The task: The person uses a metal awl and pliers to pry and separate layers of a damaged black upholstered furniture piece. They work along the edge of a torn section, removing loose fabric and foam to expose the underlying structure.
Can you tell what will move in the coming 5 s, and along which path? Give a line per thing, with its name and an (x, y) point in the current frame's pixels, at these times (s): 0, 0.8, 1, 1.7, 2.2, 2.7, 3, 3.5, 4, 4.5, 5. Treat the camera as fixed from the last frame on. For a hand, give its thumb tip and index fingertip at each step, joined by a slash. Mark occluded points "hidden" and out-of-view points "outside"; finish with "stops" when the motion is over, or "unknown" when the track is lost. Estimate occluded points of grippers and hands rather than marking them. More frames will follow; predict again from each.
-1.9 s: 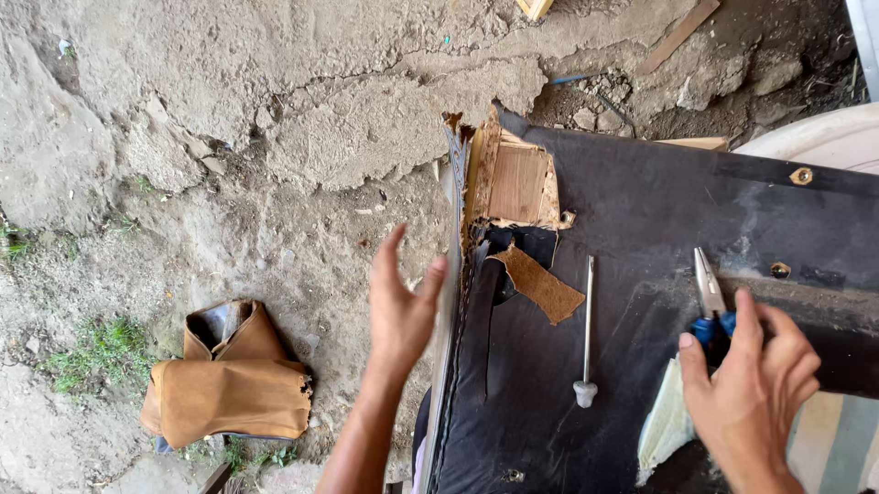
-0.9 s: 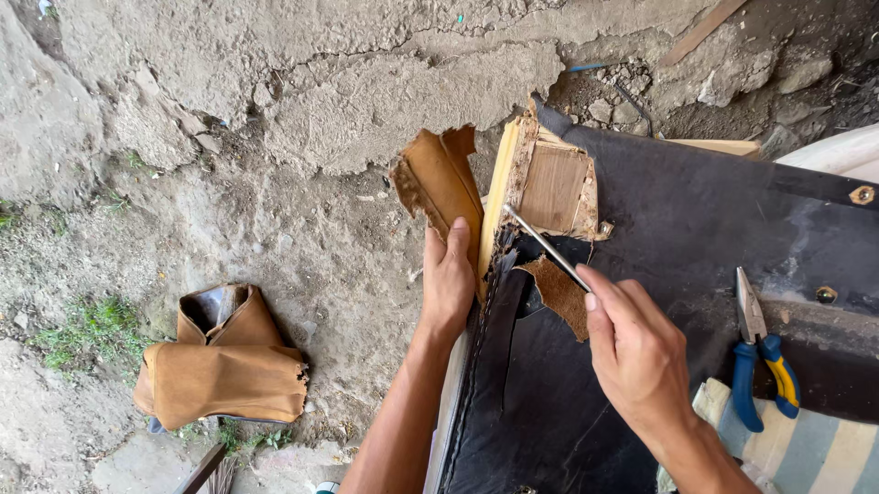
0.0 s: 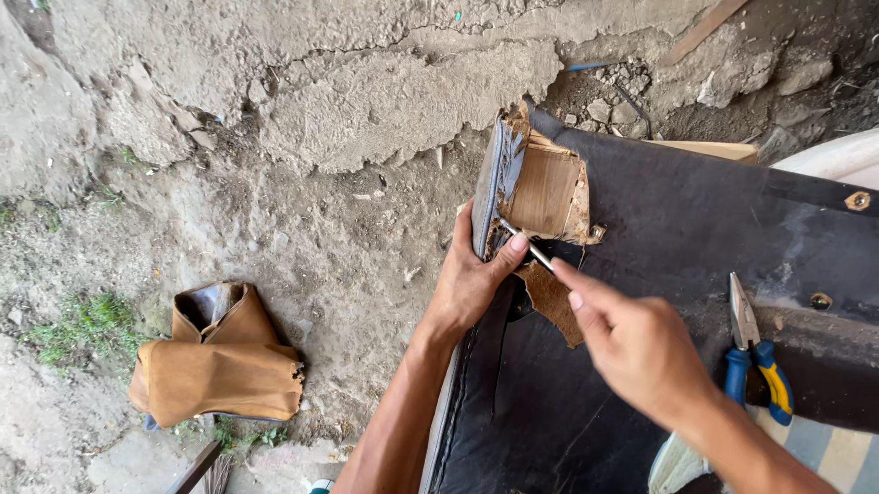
metal awl with grey handle: (556, 272) (538, 272) (567, 275) (560, 272) (561, 280) (553, 289) stops
grey and tan leather upholstery flap: (497, 172) (483, 169) (461, 170) (491, 164) (489, 164) (493, 159) (488, 161) (502, 164) stops
left hand: (530, 237)/(484, 192) (509, 225)/(480, 193) (473, 218)/(480, 210) (526, 254)/(482, 202) (520, 252)/(475, 198) (462, 220)/(476, 195) (493, 233)/(468, 200) (514, 251)/(469, 211) (512, 250)/(472, 211) stops
right hand: (576, 304)/(566, 259) (546, 275)/(526, 252) (588, 307)/(576, 270) (586, 320)/(567, 259) (577, 308)/(564, 270) (583, 312)/(547, 283) (573, 327)/(568, 284) (578, 329)/(569, 276) (579, 329)/(570, 280) (579, 341)/(564, 274) (571, 338)/(568, 282)

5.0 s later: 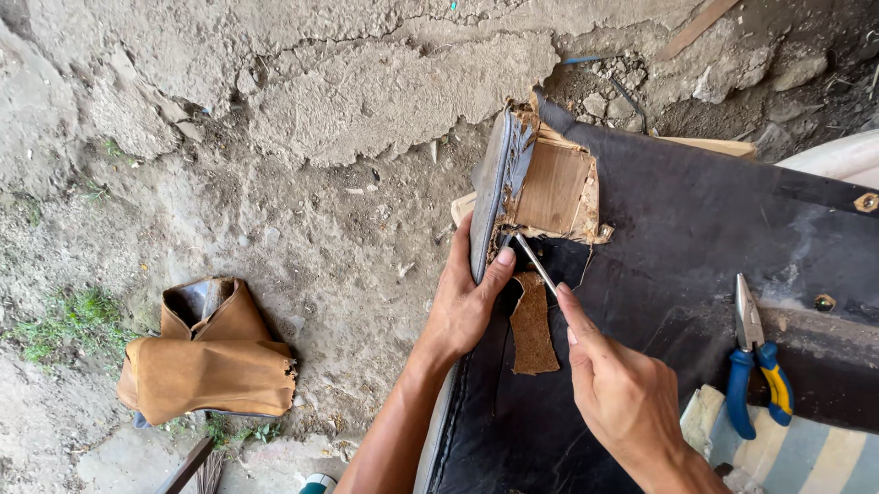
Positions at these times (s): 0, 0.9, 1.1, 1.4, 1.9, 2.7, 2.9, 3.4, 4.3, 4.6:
metal awl with grey handle: (556, 291) (557, 288) (560, 302) (566, 294) (542, 298) (535, 291) (550, 295) (545, 302) (555, 299) (555, 300)
grey and tan leather upholstery flap: (501, 165) (495, 159) (499, 164) (456, 161) (461, 162) (464, 158) (459, 164) (463, 158) stops
left hand: (510, 250)/(475, 211) (503, 249)/(473, 214) (497, 250)/(473, 213) (469, 241)/(461, 217) (473, 240)/(468, 215) (470, 234)/(472, 217) (469, 229)/(470, 202) (468, 231)/(462, 205) stops
right hand: (573, 343)/(570, 287) (573, 321)/(564, 278) (587, 324)/(542, 292) (580, 337)/(577, 288) (565, 351)/(555, 287) (562, 351)/(544, 285) (573, 323)/(555, 276) (579, 337)/(547, 295) (578, 352)/(573, 298) (576, 354)/(568, 292)

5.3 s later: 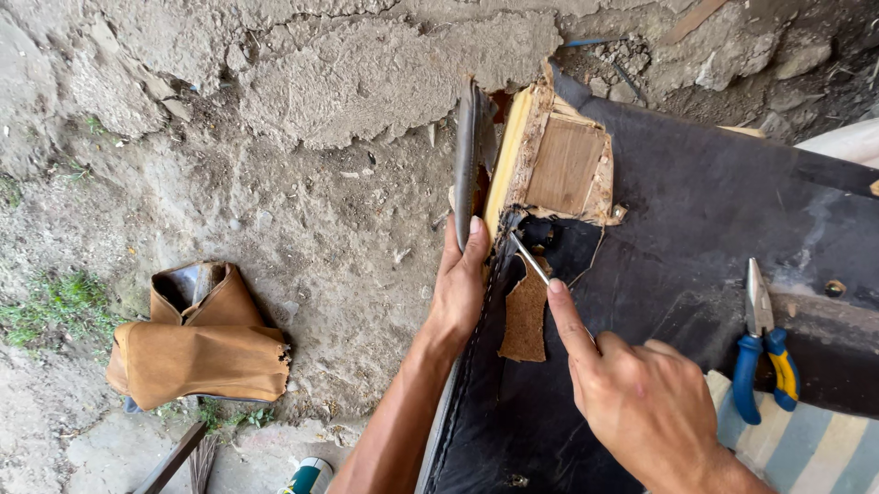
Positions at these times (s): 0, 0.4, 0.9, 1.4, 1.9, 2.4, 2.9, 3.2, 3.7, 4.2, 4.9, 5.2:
metal awl with grey handle: (549, 283) (558, 284) (547, 263) (551, 293) (556, 290) (556, 292) (556, 290) (549, 287) (552, 285) (557, 308) (550, 301) (544, 300)
left hand: (477, 220)/(467, 198) (475, 216)/(480, 203) (477, 213)/(472, 189) (477, 217)/(474, 192) (480, 218)/(477, 195) (482, 214)/(480, 191) (484, 217)/(491, 197) (486, 212)/(491, 190) (479, 211)/(471, 187) (480, 213)/(471, 187) (478, 211)/(483, 195) (475, 211)/(472, 185)
right hand: (575, 352)/(550, 272) (577, 323)/(565, 275) (571, 320)/(562, 262) (570, 345)/(564, 282) (577, 357)/(565, 281) (576, 359)/(563, 282) (584, 356)/(567, 282) (570, 350)/(562, 285) (577, 327)/(566, 278) (578, 348)/(569, 299) (572, 369)/(561, 293) (579, 378)/(560, 306)

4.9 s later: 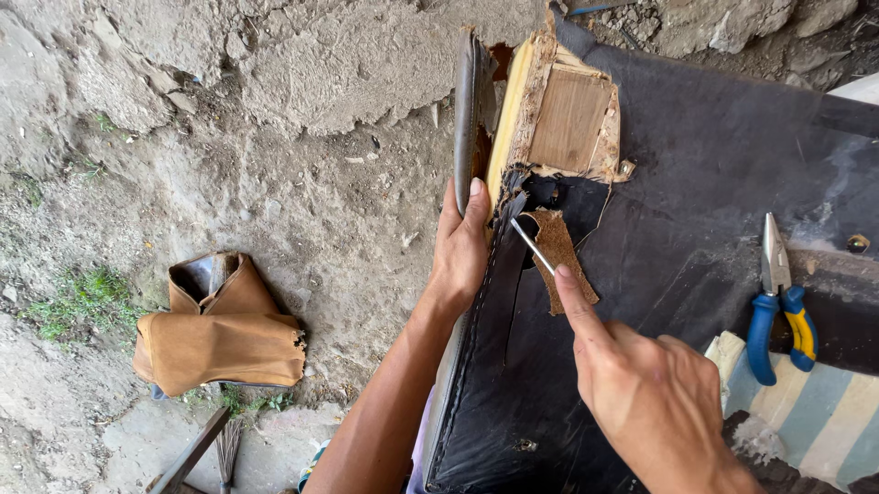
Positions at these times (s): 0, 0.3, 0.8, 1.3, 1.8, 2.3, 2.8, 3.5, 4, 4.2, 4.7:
left hand: (478, 184)/(484, 171) (475, 184)/(471, 160) (471, 188)/(473, 167) (474, 180)/(488, 183) (473, 177)/(481, 168) (473, 178)/(482, 170) (469, 178)/(464, 155) (469, 176)/(479, 167) (467, 175)/(470, 156) stops
right hand: (577, 341)/(564, 263) (586, 351)/(565, 278) (572, 316)/(562, 267) (573, 328)/(568, 282) (573, 341)/(555, 267) (565, 345)/(552, 267) (563, 323)/(555, 261) (567, 321)/(555, 265) (579, 302)/(546, 267) (561, 305)/(544, 259) (579, 312)/(558, 262)

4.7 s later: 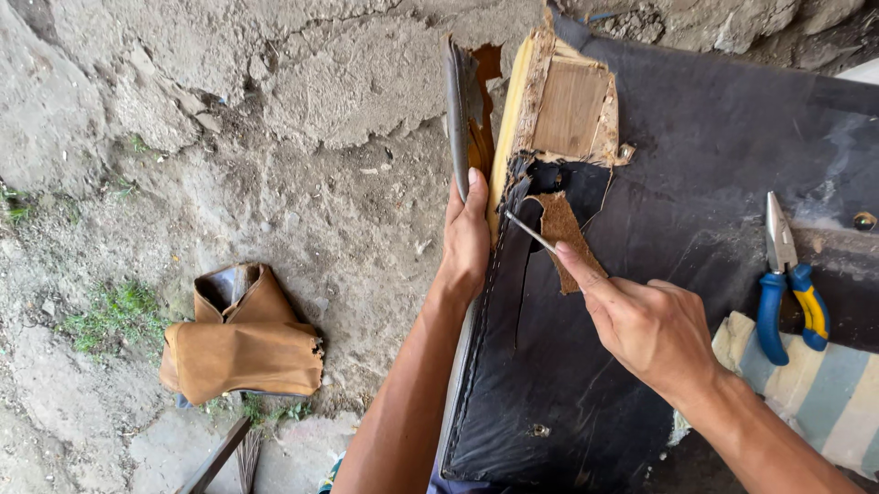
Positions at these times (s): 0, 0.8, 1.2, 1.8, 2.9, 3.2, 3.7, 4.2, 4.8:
metal awl with grey handle: (558, 254) (560, 266) (559, 265) (557, 256) (550, 264) (548, 263) (554, 261) (554, 275) (546, 274)
grey and tan leather upholstery flap: (468, 102) (472, 93) (473, 91) (469, 84) (472, 92) (467, 90) (471, 85) (472, 91) (459, 97)
right hand: (588, 292)/(565, 242) (583, 310)/(572, 253) (584, 322)/(563, 247) (571, 287)/(558, 239) (571, 318)/(554, 252) (570, 315)/(548, 250) (575, 304)/(548, 272) (574, 315)/(562, 263) (581, 330)/(548, 254)

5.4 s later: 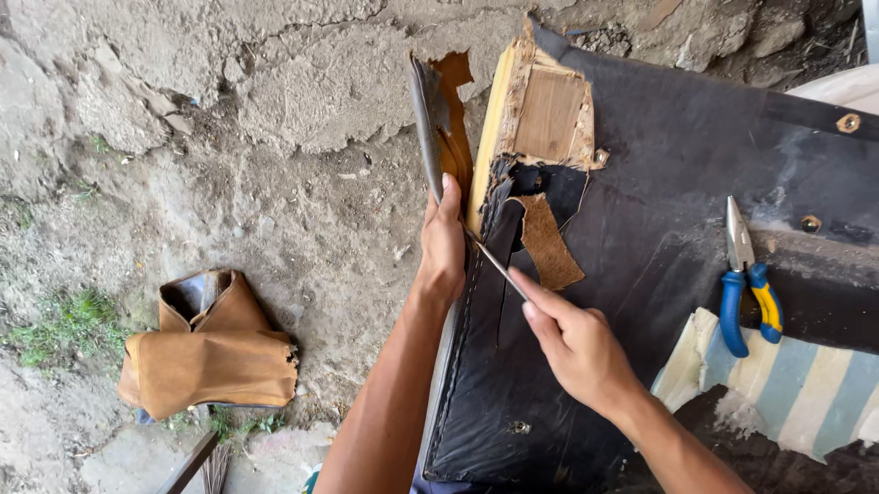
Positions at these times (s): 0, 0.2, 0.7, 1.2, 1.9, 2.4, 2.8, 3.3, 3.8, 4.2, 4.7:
right hand: (528, 307)/(518, 264) (545, 316)/(534, 272) (558, 313)/(538, 262) (557, 313)/(532, 258) (544, 298)/(513, 271) (550, 320)/(536, 273) (553, 328)/(536, 266) (542, 307)/(522, 269) (542, 334)/(533, 279) (538, 338)/(526, 281) (532, 345)/(516, 278)

